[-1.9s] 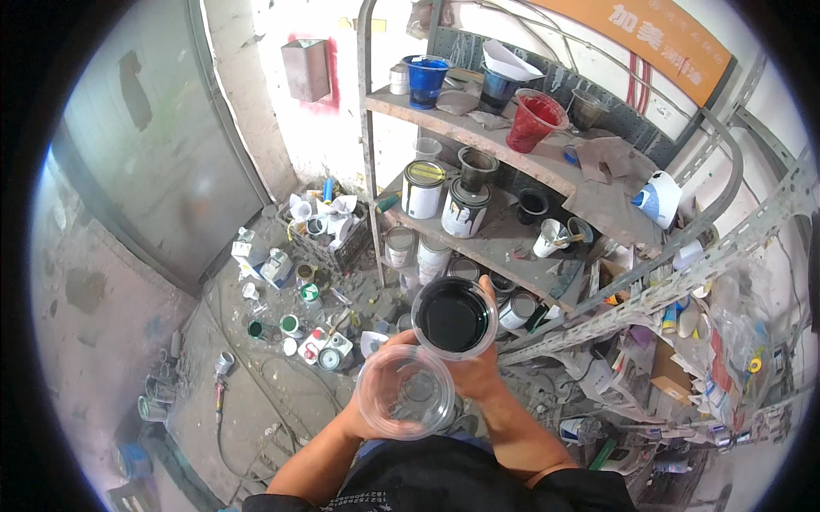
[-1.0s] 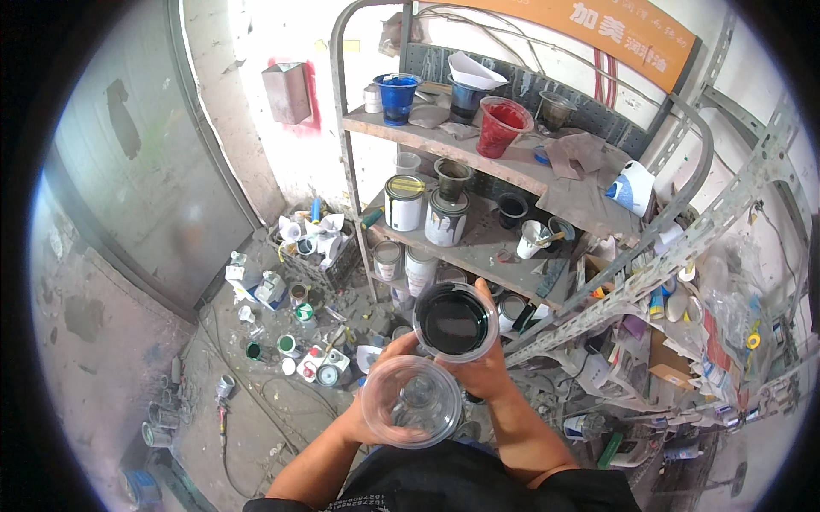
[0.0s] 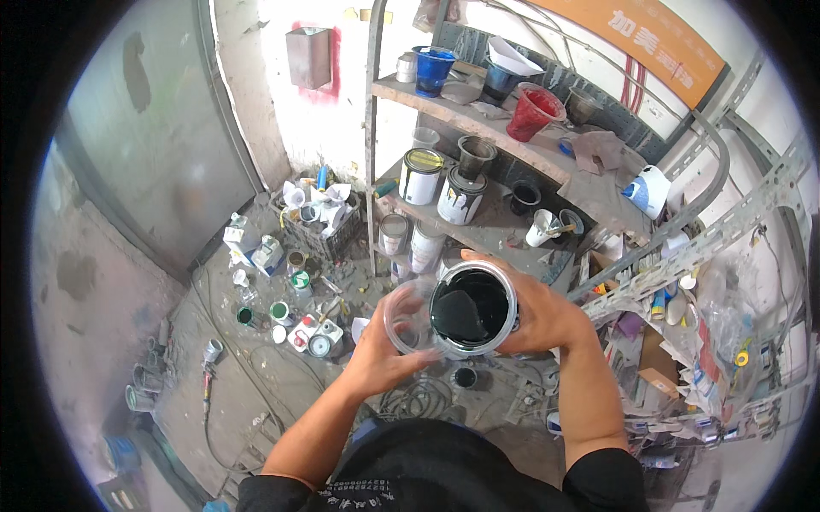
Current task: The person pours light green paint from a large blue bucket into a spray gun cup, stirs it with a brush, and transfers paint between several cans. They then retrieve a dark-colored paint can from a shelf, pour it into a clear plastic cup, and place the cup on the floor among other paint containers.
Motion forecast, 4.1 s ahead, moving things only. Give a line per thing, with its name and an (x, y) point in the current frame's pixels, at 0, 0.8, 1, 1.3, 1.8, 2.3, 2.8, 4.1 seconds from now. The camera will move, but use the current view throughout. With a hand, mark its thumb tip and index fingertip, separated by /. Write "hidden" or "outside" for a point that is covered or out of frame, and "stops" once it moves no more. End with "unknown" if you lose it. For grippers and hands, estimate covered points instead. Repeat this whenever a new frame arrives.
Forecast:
clear plastic cup: (415, 319) (403, 322) (402, 323) (404, 322) (408, 316) (372, 300) (343, 314) (233, 339)
plastic cup full of dark paint: (471, 307) (455, 308) (460, 305) (471, 307) (465, 320) (448, 320) (433, 325) (283, 358)
left hand: (436, 357)/(409, 286) (437, 363)/(410, 289) (433, 361)/(404, 288) (428, 359)/(400, 293) (422, 360)/(409, 297) (377, 319)/(376, 283) (366, 347)/(341, 293) (248, 367)/(238, 331)
right hand: (487, 346)/(468, 255) (481, 342)/(446, 252) (478, 346)/(451, 253) (475, 352)/(465, 266) (477, 361)/(459, 282) (456, 366)/(434, 285) (410, 362)/(436, 289) (272, 383)/(297, 339)

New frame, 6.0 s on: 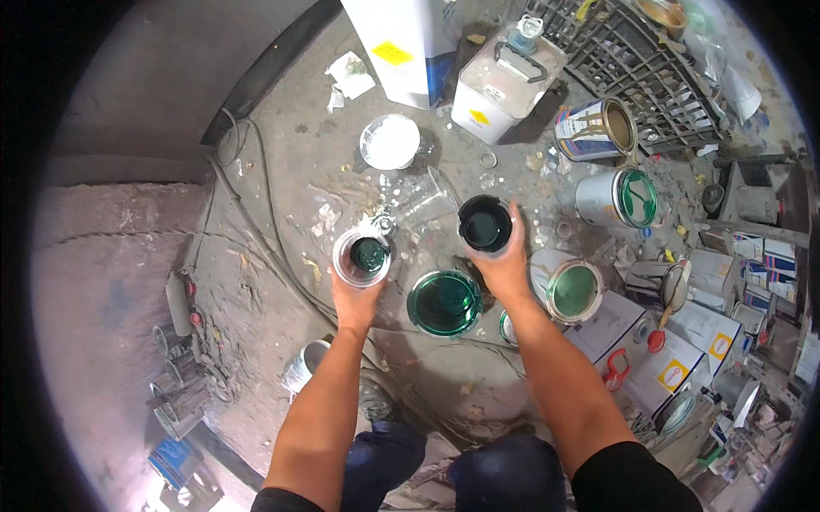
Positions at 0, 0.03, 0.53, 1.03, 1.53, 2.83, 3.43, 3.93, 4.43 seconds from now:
green-rimmed can lid with white underside: (509, 328) (509, 328) (509, 328) (509, 328) (509, 312) (504, 323) (450, 296) stops
left hand: (384, 270)/(349, 244) (383, 271)/(348, 247) (369, 315)/(360, 306) (452, 342)/(397, 316) (456, 369)/(445, 355) (427, 381)/(419, 371) (432, 381)/(422, 372) (432, 372)/(424, 362) (437, 324)/(436, 315)
right hand: (467, 247)/(515, 202) (469, 250)/(515, 205) (496, 278)/(509, 245) (555, 342)/(562, 312) (532, 326)/(548, 308) (546, 342)/(550, 287) (463, 351)/(433, 335) (458, 347)/(433, 332) (464, 340)/(441, 324)

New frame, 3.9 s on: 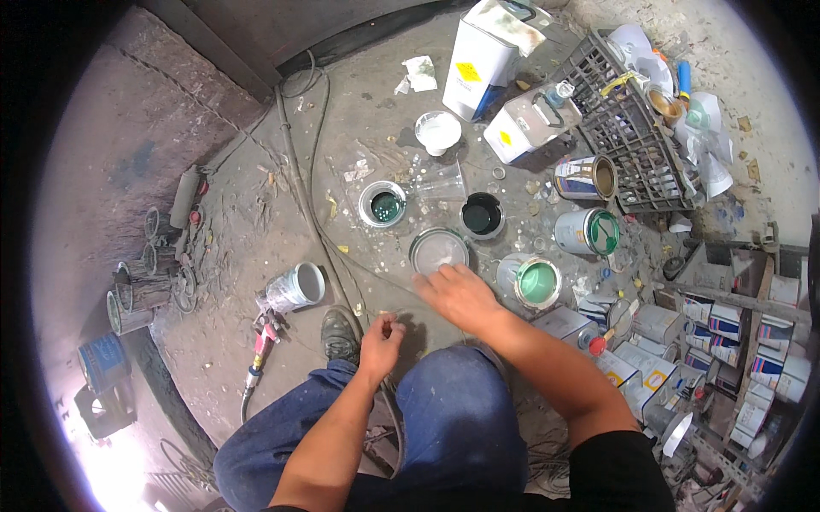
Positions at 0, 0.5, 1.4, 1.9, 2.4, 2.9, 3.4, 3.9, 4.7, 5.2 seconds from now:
dark green paint can: (439, 256) (439, 256) (439, 256) (439, 256) (442, 259) (433, 254) (429, 274) (624, 320) (643, 254) (634, 262)
green-rimmed can lid with white underside: (439, 253) (441, 253) (439, 256) (437, 259) (438, 257) (428, 250) (424, 269) (629, 305) (649, 250) (639, 257)
left hand: (401, 326)/(395, 318) (422, 281)/(420, 278) (423, 270)/(417, 276) (422, 269)/(418, 278) (432, 288)/(435, 251) (424, 291)/(430, 245) (405, 290)/(423, 243) (589, 325)/(628, 278) (632, 261)/(645, 231) (625, 260)/(636, 233)
right hand: (438, 297)/(422, 278) (444, 292)/(431, 272) (466, 249)/(483, 238) (464, 250)/(489, 234) (501, 291)/(519, 275) (518, 374)/(532, 352) (467, 489)/(481, 470) outside/(475, 507) outside/(553, 501) (547, 511)/(544, 496)

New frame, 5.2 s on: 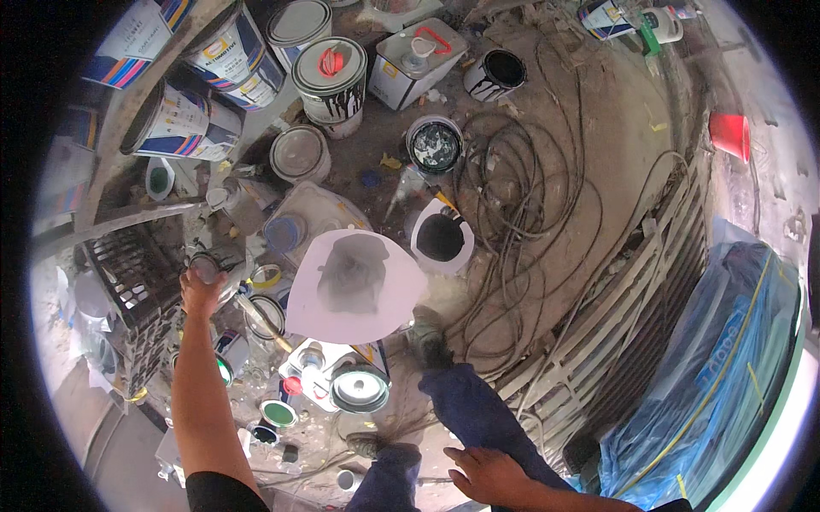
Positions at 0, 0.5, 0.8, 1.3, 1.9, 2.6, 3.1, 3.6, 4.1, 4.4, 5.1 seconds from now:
black-stained can lid: (434, 145) (434, 145) (427, 149) (535, 150) (502, 64) (492, 69) stops
shiny round metal lid: (359, 388) (359, 388) (359, 388) (359, 388) (359, 388) (359, 388) (359, 388) (359, 388) (355, 388) (353, 391) (324, 390)
left hand: (218, 279)/(190, 273) (303, 489)/(300, 491) outside outside/(406, 499) (481, 493)/(454, 489) (499, 484)/(475, 482) (501, 477)/(476, 477) (510, 473)/(485, 474) (412, 391)/(345, 400) (385, 384)/(316, 396) (394, 428)/(361, 428)
right hand: (452, 474)/(449, 452) (486, 200)/(489, 190) (442, 172)/(444, 169) (548, 161)/(562, 131) (505, 89)/(485, 69) (491, 90)/(497, 59) (493, 94)/(484, 64) (517, 127)/(508, 84) (499, 355)/(480, 332) (481, 373)/(463, 346) (442, 408)/(433, 367)

